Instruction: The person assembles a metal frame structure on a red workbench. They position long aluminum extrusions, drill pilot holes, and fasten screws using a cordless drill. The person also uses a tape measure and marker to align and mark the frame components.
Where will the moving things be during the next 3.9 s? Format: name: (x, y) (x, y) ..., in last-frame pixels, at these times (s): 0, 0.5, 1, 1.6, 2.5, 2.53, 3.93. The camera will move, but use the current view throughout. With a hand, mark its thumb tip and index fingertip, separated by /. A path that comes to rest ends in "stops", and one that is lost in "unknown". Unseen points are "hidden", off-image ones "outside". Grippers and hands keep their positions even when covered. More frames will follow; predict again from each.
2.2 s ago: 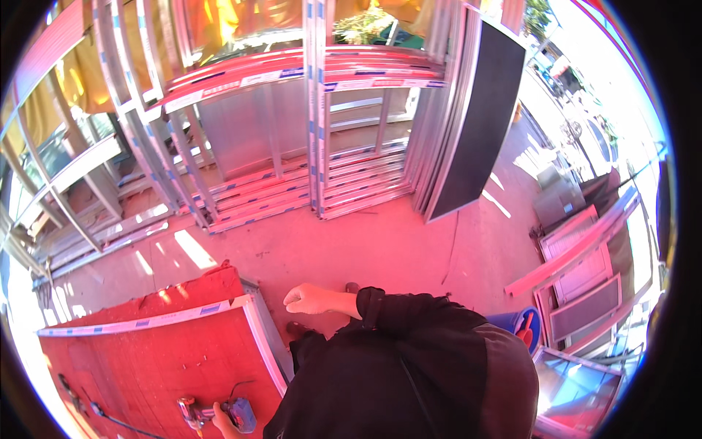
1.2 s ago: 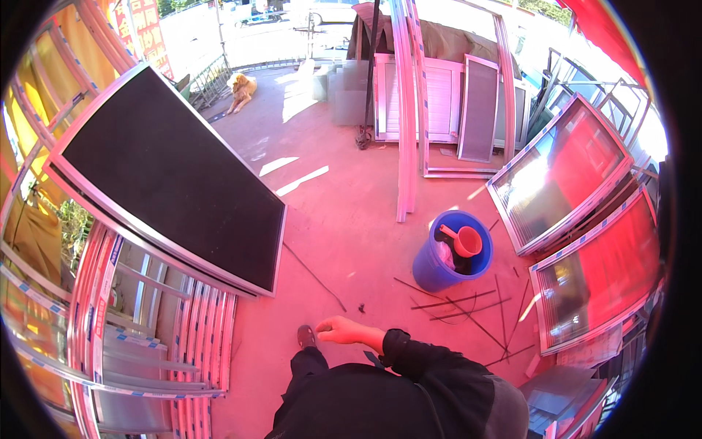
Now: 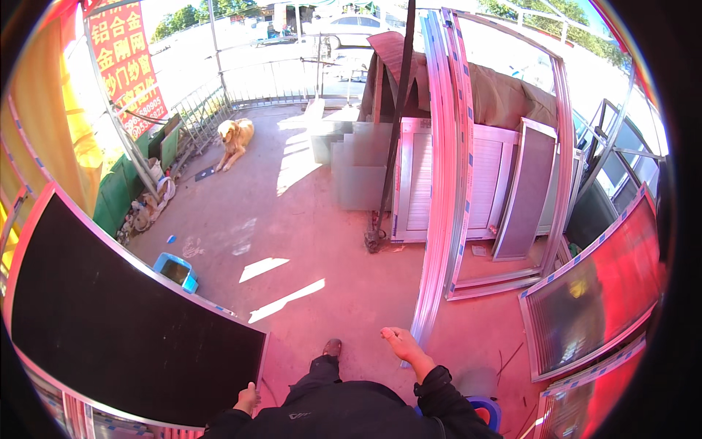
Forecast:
wide aluminum extrusion with printed film: (448, 176) (448, 176) (448, 176) (456, 125) (504, 282) (505, 296) hidden
left hand: (252, 379)/(260, 389) (293, 263)/(300, 276) (332, 255)/(335, 267) (388, 188)/(385, 194) (507, 185)/(532, 221) (514, 192)/(539, 231) unknown
right hand: (384, 330)/(383, 332) (460, 205)/(461, 208) (450, 176)/(456, 180) (451, 174)/(456, 182) (471, 296)/(505, 307) (468, 315)/(502, 329) unknown

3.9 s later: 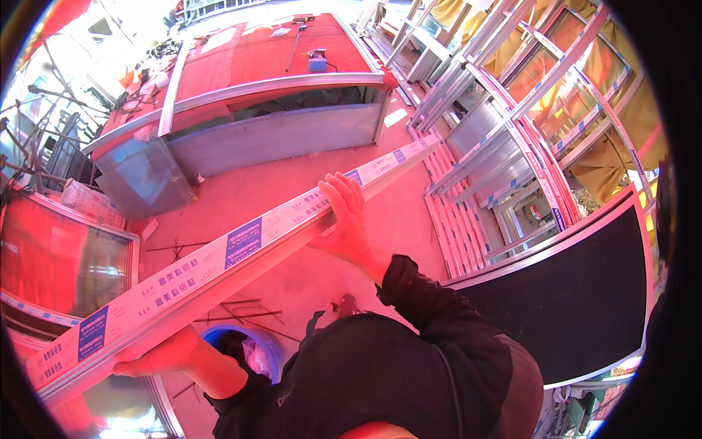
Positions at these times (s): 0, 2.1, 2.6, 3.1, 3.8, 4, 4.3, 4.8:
wide aluminum extrusion with printed film: (254, 241) hidden hidden hidden (297, 30) (316, 28) (314, 30) (325, 42)
right hand: (309, 231)/(324, 184) (446, 50)/(444, 51) (421, 39)/(421, 39) (387, 18)/(387, 21) outside outside outside outside/(301, 0)

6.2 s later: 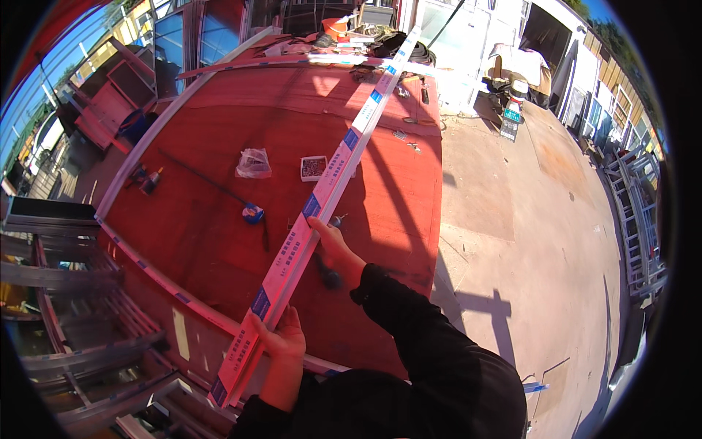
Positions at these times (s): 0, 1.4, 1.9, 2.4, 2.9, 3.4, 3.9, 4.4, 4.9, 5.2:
wide aluminum extrusion with printed film: (320, 203) (328, 235) (348, 222) (376, 280) (392, 303) (380, 295) (373, 306) (365, 337) stops
long narrow aluminum frame rail: (313, 362) (313, 362) (313, 362) (313, 362) (318, 374) (318, 371) (319, 367) (312, 350) (318, 344) (314, 343)
left hand: (252, 316)/(269, 304) (277, 367)/(264, 346) (325, 330)/(305, 313) (379, 314)/(360, 298) (322, 368)/(329, 384) (326, 367)/(335, 366) (326, 368)/(335, 365) (323, 358)/(329, 357) stops
right hand: (314, 215)/(308, 219) (329, 225)/(327, 226) (345, 235)/(340, 238) (376, 321)/(361, 321) (397, 314)/(386, 317) (383, 307)/(378, 310) (381, 304)/(371, 306) (376, 294)/(367, 297) (377, 285)/(372, 291) (375, 286)/(370, 291)

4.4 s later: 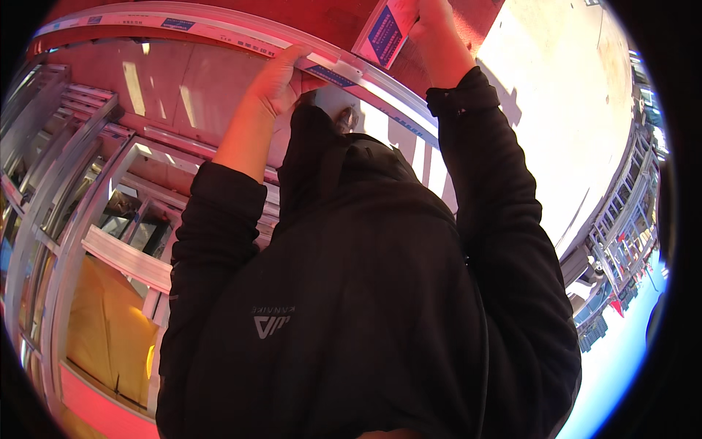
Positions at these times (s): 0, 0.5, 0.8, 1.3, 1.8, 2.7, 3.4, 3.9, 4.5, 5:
wide aluminum extrusion with printed film: (389, 24) (390, 21) (388, 21) outside outside outside outside outside outside outside
long narrow aluminum frame rail: (291, 46) (279, 72) (274, 64) (282, 39) (297, 19) (298, 16) (301, 17) (296, 19) (290, 15) (300, 22)
left hand: (309, 44)/(319, 48) (316, 36)/(326, 40) (314, 38)/(326, 40) (314, 37)/(324, 45) (315, 34)/(322, 55) (318, 39)/(323, 65) (313, 46)/(327, 63) (317, 42)/(327, 64) (318, 43)/(332, 58) (309, 46)/(327, 53)
right hand: outside outside outside outside outside (401, 42)/(394, 52) (389, 44)/(396, 47) (360, 33)/(375, 25) (390, 3)/(414, 7) outside

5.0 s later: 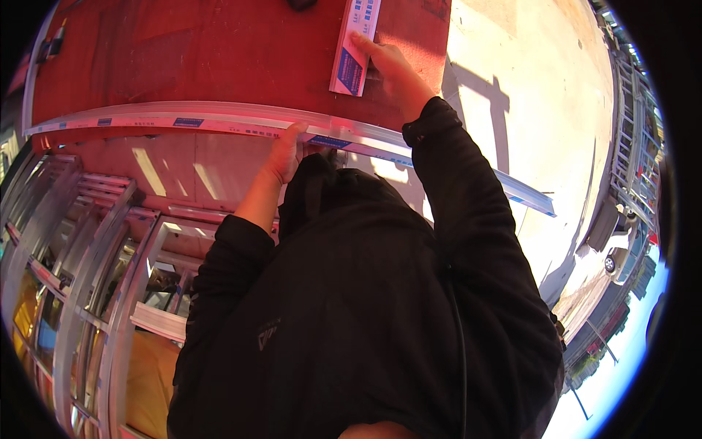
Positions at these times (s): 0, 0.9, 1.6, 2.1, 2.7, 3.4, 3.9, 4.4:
wide aluminum extrusion with printed film: (358, 31) (359, 68) (358, 65) (363, 45) (362, 31) outside stops
long narrow aluminum frame rail: (291, 124) (287, 128) (284, 127) (285, 125) (291, 122) (263, 121) (267, 120) (149, 108)
left hand: (302, 122)/(318, 122) (305, 116)/(321, 116) (308, 110)/(323, 109) (308, 117)/(319, 113) (304, 125)/(315, 120) (315, 104)/(329, 111) (309, 99)/(326, 110) (194, 151)/(200, 153)
right hand: (356, 36)/(350, 49) (371, 36)/(362, 50) (369, 33)/(356, 48) (369, 31)/(363, 50) (368, 35)/(359, 54) (389, 67)/(392, 66) (396, 134)/(400, 119) (389, 77)/(384, 83)

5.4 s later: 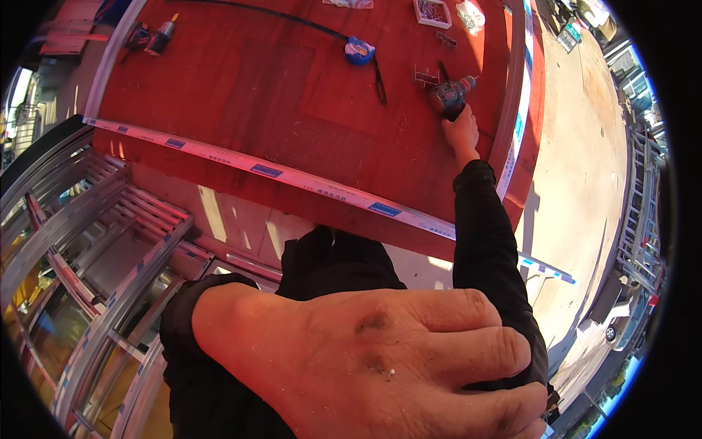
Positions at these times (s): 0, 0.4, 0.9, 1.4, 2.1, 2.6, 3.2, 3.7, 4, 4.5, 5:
long narrow aluminum frame rail: (346, 195) (346, 195) (413, 219) (411, 234) (417, 234) (412, 232) (412, 229) (408, 226) (408, 226) (409, 228) (411, 230)
green and red cordless drill: (451, 99) (497, 160) (513, 300) (499, 285) (485, 286) stops
left hand: (484, 419)/(511, 403) (449, 264)/(481, 242) (441, 241)/(442, 215) (429, 251)/(440, 219) stops
right hand: (446, 120)/(466, 105) (470, 173)/(470, 165) (489, 305)/(495, 297) (479, 301)/(485, 289) (468, 302)/(472, 294) (466, 302)/(473, 289) (466, 303)/(476, 281) stops

